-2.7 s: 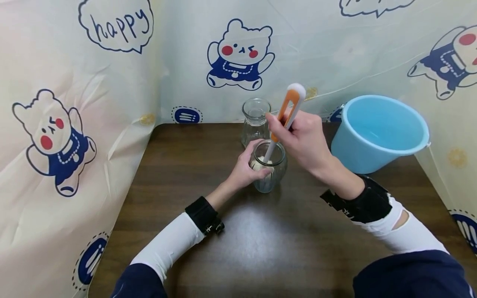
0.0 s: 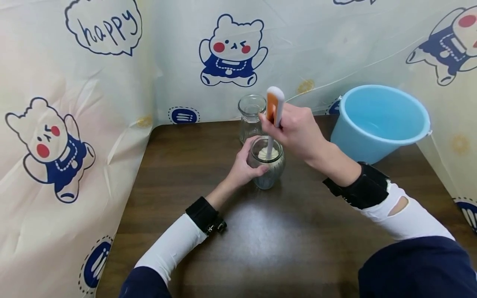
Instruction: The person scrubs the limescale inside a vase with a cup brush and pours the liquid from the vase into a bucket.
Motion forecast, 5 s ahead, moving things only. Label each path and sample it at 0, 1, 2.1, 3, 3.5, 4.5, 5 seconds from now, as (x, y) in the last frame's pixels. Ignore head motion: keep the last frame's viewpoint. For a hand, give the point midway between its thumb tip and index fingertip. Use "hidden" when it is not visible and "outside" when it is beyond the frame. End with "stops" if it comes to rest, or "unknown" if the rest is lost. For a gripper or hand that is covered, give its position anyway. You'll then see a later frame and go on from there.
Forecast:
orange and white cup brush: (271, 135) (270, 128) (275, 125) (281, 123) (278, 128) (280, 130) (274, 127)
right hand: (259, 120) (261, 115) (265, 106) (269, 103) (266, 111) (270, 113) (262, 113)

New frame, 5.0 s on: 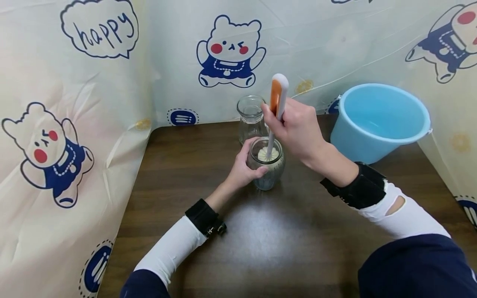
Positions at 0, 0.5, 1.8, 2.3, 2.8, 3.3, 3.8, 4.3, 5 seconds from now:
orange and white cup brush: (273, 128) (268, 128) (277, 126) (282, 125) (277, 130) (272, 141) (267, 146) (265, 148) (263, 144)
right hand: (260, 114) (256, 116) (266, 108) (270, 108) (265, 116) (261, 127) (256, 131) (253, 136) (250, 130)

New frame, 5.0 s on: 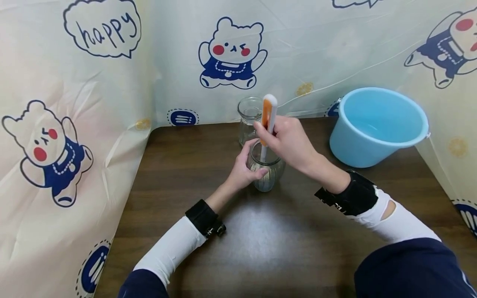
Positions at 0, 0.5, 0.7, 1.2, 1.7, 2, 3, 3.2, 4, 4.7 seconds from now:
orange and white cup brush: (264, 146) (265, 141) (269, 130) (271, 127) (277, 120) (276, 125) (275, 129) (274, 137) (271, 137) (264, 139)
right hand: (251, 131) (254, 123) (258, 117) (261, 113) (265, 105) (264, 107) (260, 114) (262, 121) (257, 122) (251, 120)

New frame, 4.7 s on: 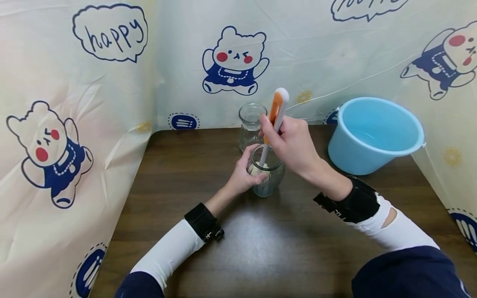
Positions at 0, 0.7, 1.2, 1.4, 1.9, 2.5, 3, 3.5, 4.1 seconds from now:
orange and white cup brush: (267, 144) (276, 133) (274, 148) (272, 151) (272, 154) (271, 158) (269, 158) (271, 159) (274, 150)
right hand: (254, 125) (267, 114) (263, 134) (262, 139) (260, 142) (260, 144) (260, 150) (262, 146) (262, 136)

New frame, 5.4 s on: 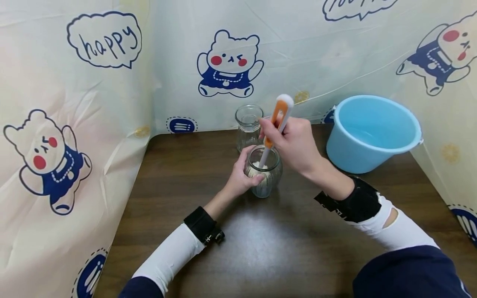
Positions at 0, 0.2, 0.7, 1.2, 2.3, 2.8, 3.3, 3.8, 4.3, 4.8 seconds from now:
orange and white cup brush: (268, 147) (272, 140) (274, 148) (272, 147) (335, 101) (366, 97) (336, 152) (336, 184) (341, 199) (341, 200)
right hand: (254, 129) (259, 125) (263, 131) (258, 131) (346, 63) (371, 75) (323, 137) (316, 165) (317, 183) (317, 184)

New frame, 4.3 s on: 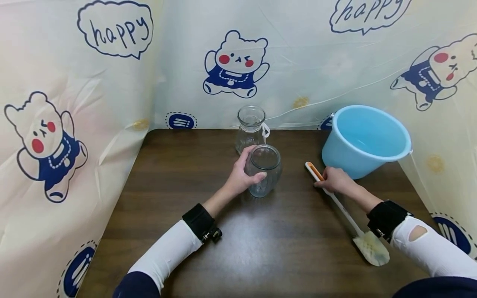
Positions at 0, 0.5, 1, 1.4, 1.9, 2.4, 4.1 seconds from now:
left hand: (255, 160) (255, 161) (255, 160) (255, 159) (235, 158) (218, 167) (220, 176)
right hand: (313, 185) (313, 186) (313, 187) (304, 173) (272, 162) (260, 167) unknown

